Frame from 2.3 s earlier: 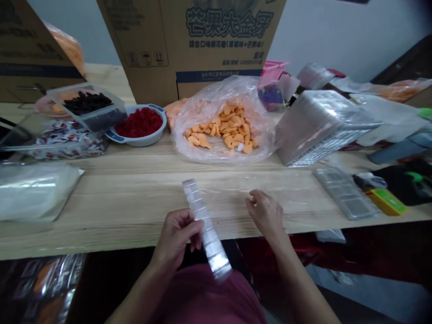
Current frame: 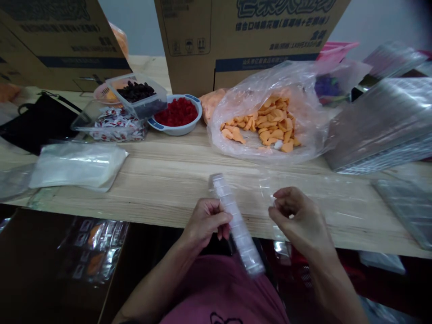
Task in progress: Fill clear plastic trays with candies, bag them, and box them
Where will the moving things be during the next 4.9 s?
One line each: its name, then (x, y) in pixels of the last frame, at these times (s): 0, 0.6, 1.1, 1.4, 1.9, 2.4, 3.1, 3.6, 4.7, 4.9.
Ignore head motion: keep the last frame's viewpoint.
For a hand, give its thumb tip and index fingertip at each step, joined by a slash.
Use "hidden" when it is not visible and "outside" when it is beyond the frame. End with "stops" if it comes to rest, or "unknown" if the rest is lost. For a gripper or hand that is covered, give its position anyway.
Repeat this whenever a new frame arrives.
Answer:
stack of clear plastic trays: (236, 225) (234, 225) (224, 226) (214, 223) (210, 224) (201, 228) (161, 216) (169, 216) (113, 217) (115, 213)
clear plastic tray: hidden hidden (250, 225) (248, 208) (234, 207) stops
clear plastic tray: hidden hidden hidden hidden hidden hidden hidden hidden (178, 200) (184, 193)
left hand: (234, 217)/(228, 223) (232, 214)/(226, 220) (226, 213)/(216, 221) (214, 208)/(206, 217) (213, 209)/(205, 216) (206, 209)/(198, 219) (163, 198)/(154, 207) (166, 200)/(164, 208) (114, 199)/(108, 209) (112, 196)/(107, 207)
right hand: (270, 206)/(272, 199) (234, 214)/(238, 210) (246, 210)/(254, 211) (233, 203)/(235, 200) (211, 211)/(217, 208) (202, 217)/(213, 213) (202, 198)/(201, 198) (168, 199)/(176, 198) (154, 191)/(154, 189) (152, 187)/(151, 188)

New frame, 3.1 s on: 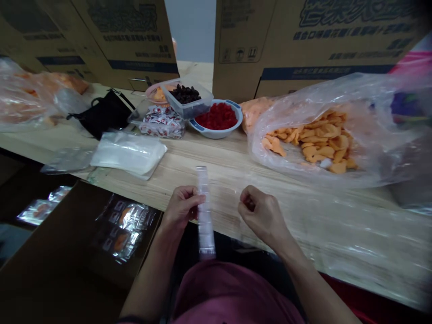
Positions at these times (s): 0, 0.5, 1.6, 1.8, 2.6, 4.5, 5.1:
stack of clear plastic trays: (205, 213) (212, 215) (161, 205) (162, 201) (162, 203) (389, 141) outside
clear plastic tray: hidden hidden hidden hidden hidden (171, 179) (181, 186)
left hand: (209, 197)/(196, 204) (211, 200)/(207, 206) (164, 188)/(157, 197) (162, 185)/(155, 194) (167, 188)/(162, 194) (205, 217)/(207, 186) unknown
right hand: (243, 205)/(242, 205) (214, 199)/(219, 199) (197, 188)/(198, 187) (192, 184)/(191, 185) (164, 191)/(172, 188) (418, 160)/(409, 163) outside

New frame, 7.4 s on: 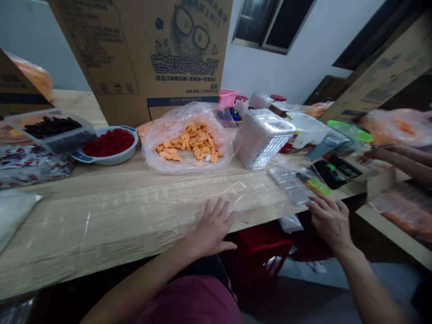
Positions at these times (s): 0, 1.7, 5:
left hand: (234, 247)/(233, 213) (255, 219)/(250, 214) (84, 146)/(82, 130)

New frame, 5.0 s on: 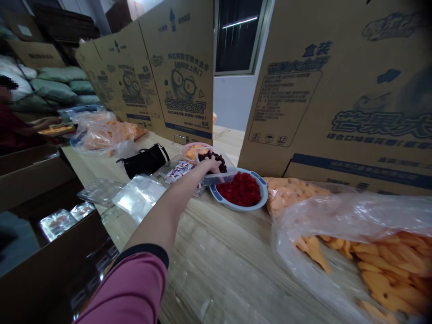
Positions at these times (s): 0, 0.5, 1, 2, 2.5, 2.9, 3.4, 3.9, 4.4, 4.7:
handful of dark candies: hidden hidden (209, 172) (150, 265) (149, 263) (159, 266) (167, 265) (173, 268) (160, 267) (157, 272)
small dark candy: hidden hidden hidden hidden hidden hidden hidden (185, 252) (203, 241) (203, 243)
left hand: (221, 181)/(224, 165) (217, 167)/(217, 164) (214, 168)/(212, 165) (155, 254)/(155, 250) (156, 252)/(157, 249) (165, 251)/(164, 251) (170, 245)/(169, 250) (177, 253)/(175, 255) (165, 250)/(163, 253) (161, 254)/(160, 258)

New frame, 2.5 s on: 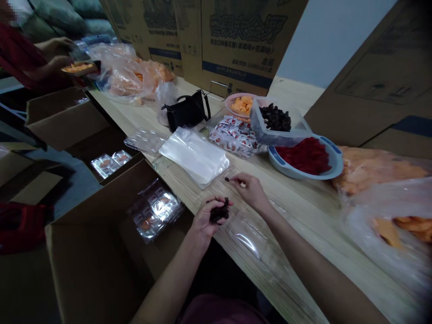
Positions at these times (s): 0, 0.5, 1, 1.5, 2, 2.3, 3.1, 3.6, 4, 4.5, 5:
handful of dark candies: (219, 212) (228, 215) (232, 215) (239, 219) (227, 216) (225, 220) (238, 231) (254, 238) (289, 270) (306, 285) (308, 284)
small dark candy: hidden hidden hidden (252, 209) (259, 200) stops
small dark candy: hidden hidden hidden (261, 254) (261, 254) (261, 254) (261, 254) (270, 210) stops
small dark candy: hidden hidden hidden hidden hidden hidden hidden hidden hidden (328, 262) (303, 238)
left hand: (226, 204)/(222, 201) (235, 205)/(229, 204) (231, 199)/(234, 204) (240, 207)/(242, 209) (227, 203)/(230, 206) (224, 206)/(229, 210) (238, 216)/(241, 220) (252, 221)/(261, 228) (293, 247)/(301, 256) (314, 269)/(308, 269) (314, 265)/(313, 268)
right hand: (231, 183)/(228, 184) (239, 188)/(239, 188) (239, 186)/(236, 188) (252, 208)/(252, 205) (264, 200)/(261, 201) (262, 202)/(260, 203) (264, 249)/(264, 258) (272, 205)/(270, 211) (304, 268)/(293, 261) (336, 270)/(326, 262) (314, 244)/(307, 242)

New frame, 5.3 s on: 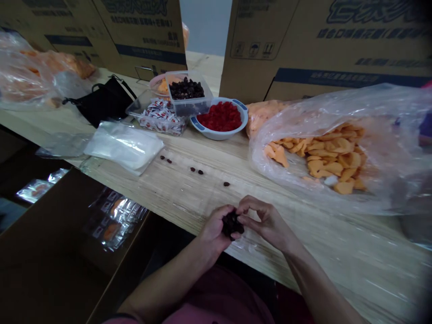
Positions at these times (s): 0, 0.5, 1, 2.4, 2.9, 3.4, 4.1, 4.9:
handful of dark candies: (232, 224) (231, 221) (248, 233) (236, 227) (254, 240) (282, 254) (288, 258) (313, 259)
small dark candy: hidden hidden hidden (239, 192) (264, 200) stops
small dark candy: hidden hidden hidden hidden hidden (310, 212) (286, 210) (286, 210)
left hand: (235, 207)/(235, 210) (230, 203)/(235, 210) (244, 210)/(250, 219) (228, 201)/(243, 216) (246, 211)/(262, 226) (281, 223)/(290, 243) (271, 218)/(301, 246) (309, 238)/(325, 249)
right hand: (238, 217)/(239, 219) (240, 188)/(239, 191) (258, 228)/(255, 230) (245, 194)/(238, 197) (255, 236)/(255, 237) (316, 212)/(314, 213) (293, 250)/(288, 248) (329, 223)/(323, 224)

